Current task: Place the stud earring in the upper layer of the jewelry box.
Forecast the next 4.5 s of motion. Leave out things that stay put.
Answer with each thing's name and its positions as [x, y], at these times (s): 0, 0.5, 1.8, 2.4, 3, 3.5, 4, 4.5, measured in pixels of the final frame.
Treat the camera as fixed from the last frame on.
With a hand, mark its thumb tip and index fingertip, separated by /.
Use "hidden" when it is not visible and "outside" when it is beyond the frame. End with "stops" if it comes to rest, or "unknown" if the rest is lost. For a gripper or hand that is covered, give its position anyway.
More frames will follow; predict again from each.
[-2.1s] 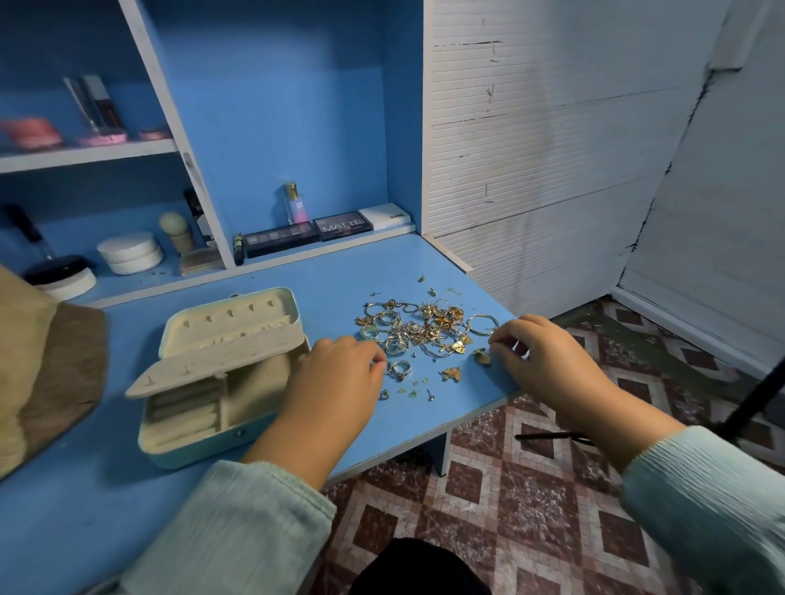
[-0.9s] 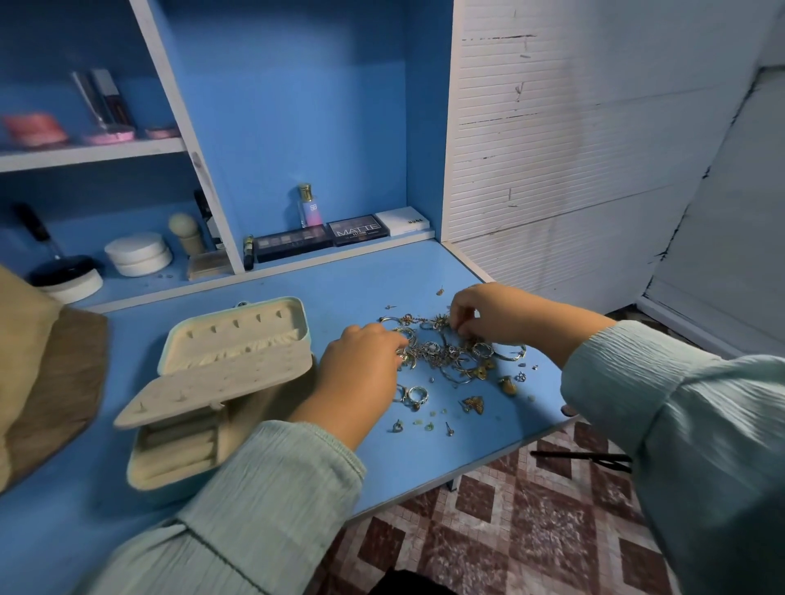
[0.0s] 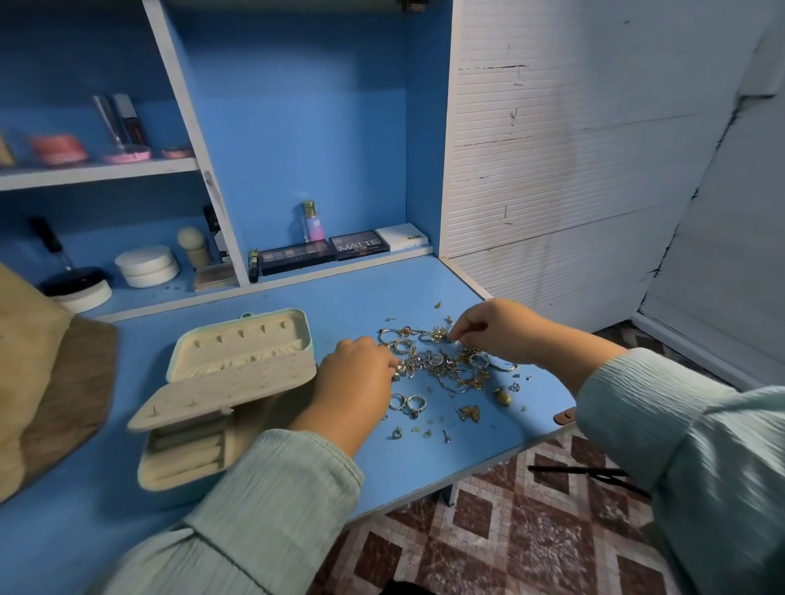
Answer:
small gold stud earring: hidden hidden hidden hidden hidden hidden [381, 388] [386, 407]
left hand: [384, 355]/[399, 350] [390, 367]/[395, 369] [360, 341]/[371, 330] [352, 345]/[351, 338] [387, 339]/[391, 343] [388, 382]/[393, 376] [381, 389]/[390, 373] [383, 408]/[394, 396]
right hand: [463, 333]/[448, 336] [455, 342]/[432, 346] [470, 345]/[454, 346] [466, 344]/[453, 346] [458, 383]/[445, 384] [454, 390]/[443, 394] [459, 390]/[451, 396] [463, 393]/[454, 399]

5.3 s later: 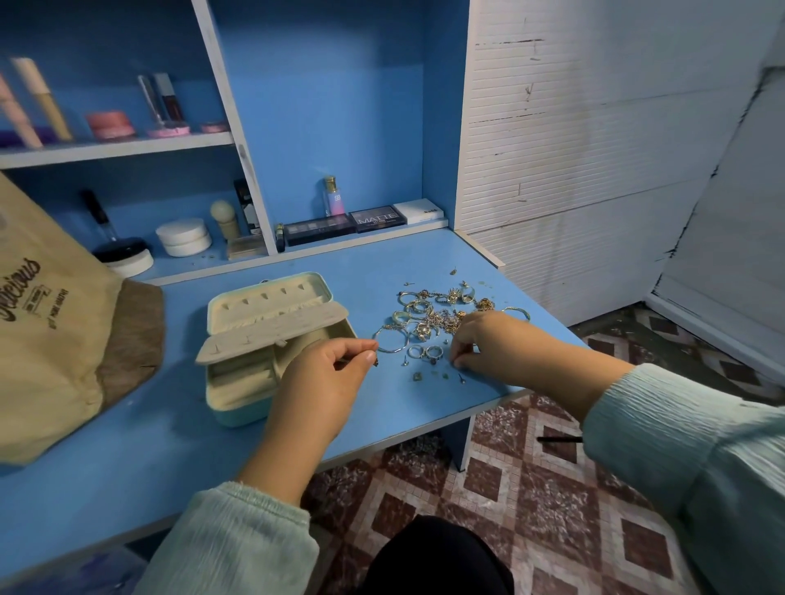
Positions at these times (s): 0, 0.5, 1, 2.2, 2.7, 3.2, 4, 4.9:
mint jewelry box with hinged earring panel: [275, 346] [275, 346] [274, 332] [285, 325] [287, 323] [287, 322] [285, 320] [283, 337]
small gold stud earring: [375, 361] [329, 358] [281, 356] [266, 300] [267, 301] [264, 296] [263, 286] [281, 334]
left hand: [371, 344]/[381, 342] [323, 347]/[331, 341] [274, 341]/[279, 346] [263, 292]/[265, 300] [261, 295]/[262, 301] [257, 292]/[258, 296] [257, 295]/[241, 295] [263, 320]/[247, 334]
right hand: [454, 356]/[448, 358] [375, 304]/[371, 312] [311, 294]/[306, 299] [290, 277]/[286, 280] [291, 276]/[288, 279] [290, 277]/[287, 280] [289, 278]/[288, 282] [273, 305]/[265, 314]

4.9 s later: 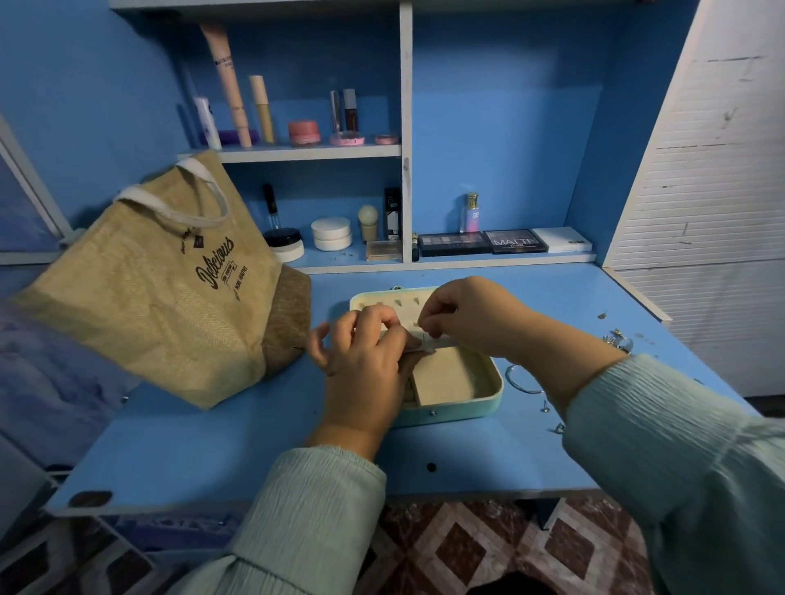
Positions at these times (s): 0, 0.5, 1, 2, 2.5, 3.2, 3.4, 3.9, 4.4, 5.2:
mint jewelry box with hinged earring panel: [423, 351] [423, 356] [425, 356] [424, 357] [424, 357] [423, 358] [424, 358] [427, 357] [440, 348] [414, 358]
left hand: [414, 332]/[396, 342] [424, 336]/[398, 349] [406, 340]/[396, 350] [412, 342]/[398, 354] [416, 340]/[398, 356] [416, 340]/[401, 355] [424, 340]/[402, 355] [413, 356]/[405, 356] [428, 361]/[430, 353] [564, 380]/[573, 372]
right hand: [426, 319]/[417, 327] [421, 326]/[416, 333] [422, 332]/[419, 334] [428, 333]/[420, 339] [424, 336]/[415, 344] [422, 337]/[416, 346] [428, 331]/[414, 343] [445, 325]/[429, 335] [477, 340]/[464, 339] [630, 358]/[625, 371]

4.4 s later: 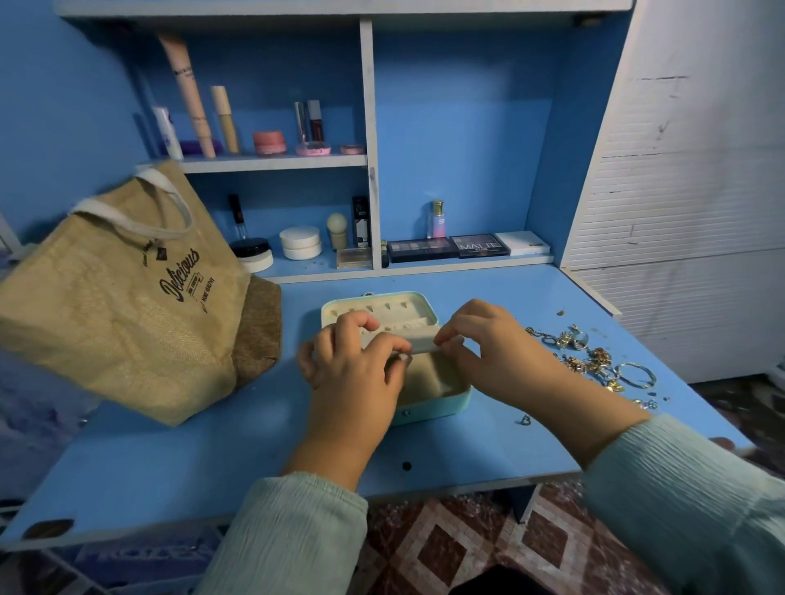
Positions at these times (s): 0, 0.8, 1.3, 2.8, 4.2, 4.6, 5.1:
mint jewelry box with hinged earring panel: [411, 351] [390, 360] stops
small gold stud earring: hidden hidden [594, 422] [594, 422] [590, 419] [592, 413] [604, 397]
left hand: [399, 364]/[400, 356] [527, 375]/[534, 366] [540, 343]/[542, 325] [574, 363]/[574, 349] [510, 437]/[532, 414] [546, 431]/[553, 419] [567, 413]/[565, 393]
right hand: [445, 341]/[433, 341] [583, 350]/[581, 363] [631, 352]/[614, 333] [612, 367]/[596, 368] [604, 424]/[588, 407] [603, 421]/[593, 421] [617, 387]/[613, 397]

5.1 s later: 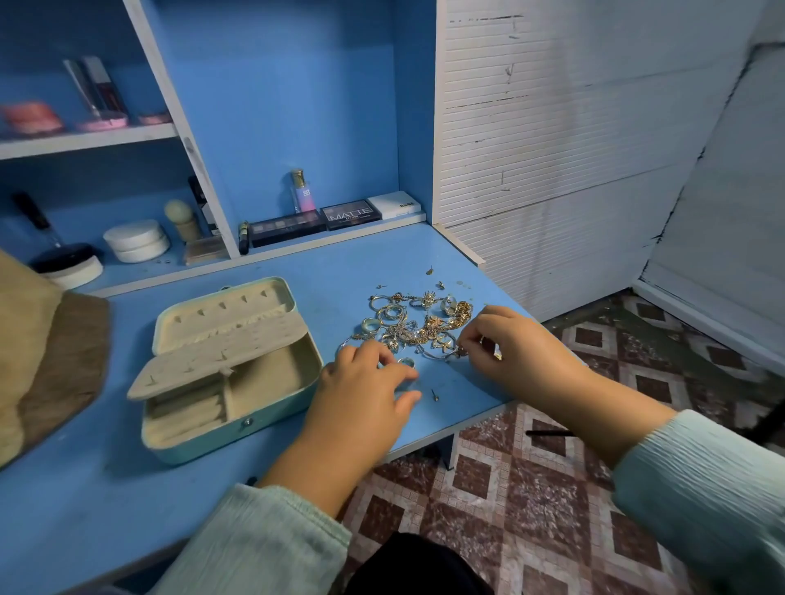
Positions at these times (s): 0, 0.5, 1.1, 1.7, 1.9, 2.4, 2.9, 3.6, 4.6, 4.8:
mint jewelry box with hinged earring panel: [227, 368] [227, 368] [227, 368] [227, 368] [227, 355] [227, 350] stops
small gold stud earring: [461, 351] [467, 348] [452, 327] [316, 363] [287, 368] [272, 324] [246, 288] [235, 282] [239, 290] [240, 298]
left hand: [421, 377]/[422, 356] [424, 357]/[433, 356] [415, 356]/[417, 345] [250, 409]/[241, 395] [227, 419]/[216, 406] [212, 356]/[202, 345] [205, 315]/[196, 306] [190, 316]/[191, 309] [185, 322]/[193, 324] [188, 332]/[193, 330]
right hand: [467, 340]/[466, 350] [480, 332]/[474, 339] [454, 326]/[448, 325] [306, 344]/[303, 362] [275, 351]/[274, 368] [269, 309]/[255, 321] [240, 286]/[231, 289] [233, 281]/[222, 280] [232, 280]/[254, 246] [236, 288]/[249, 267]

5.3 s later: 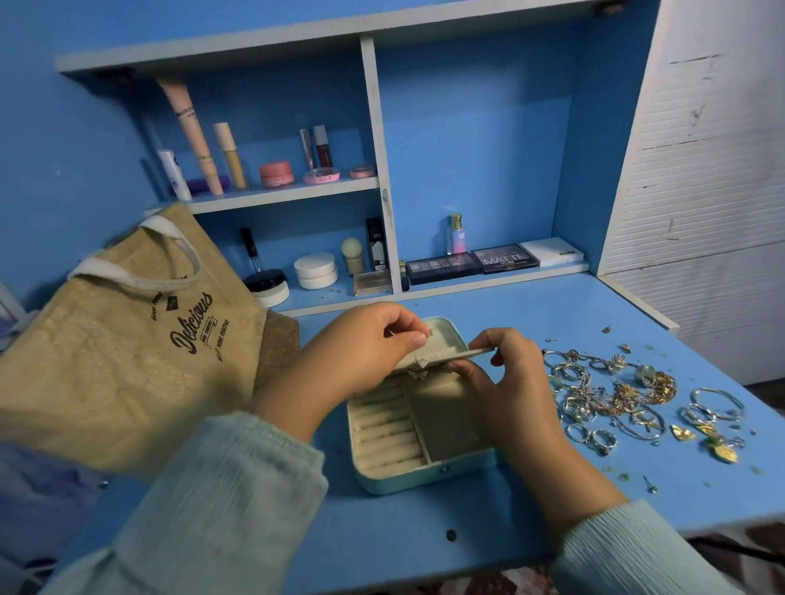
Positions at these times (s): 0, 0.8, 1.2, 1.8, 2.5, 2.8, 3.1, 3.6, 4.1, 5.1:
left hand: [428, 330]/[431, 337] [440, 337]/[444, 356] [446, 337]/[448, 351] [437, 324]/[460, 341] [413, 351]/[445, 358] [453, 337]/[460, 350] [453, 340]/[451, 350] [453, 339]/[451, 351] [446, 338]/[456, 349] [453, 347]/[454, 358]

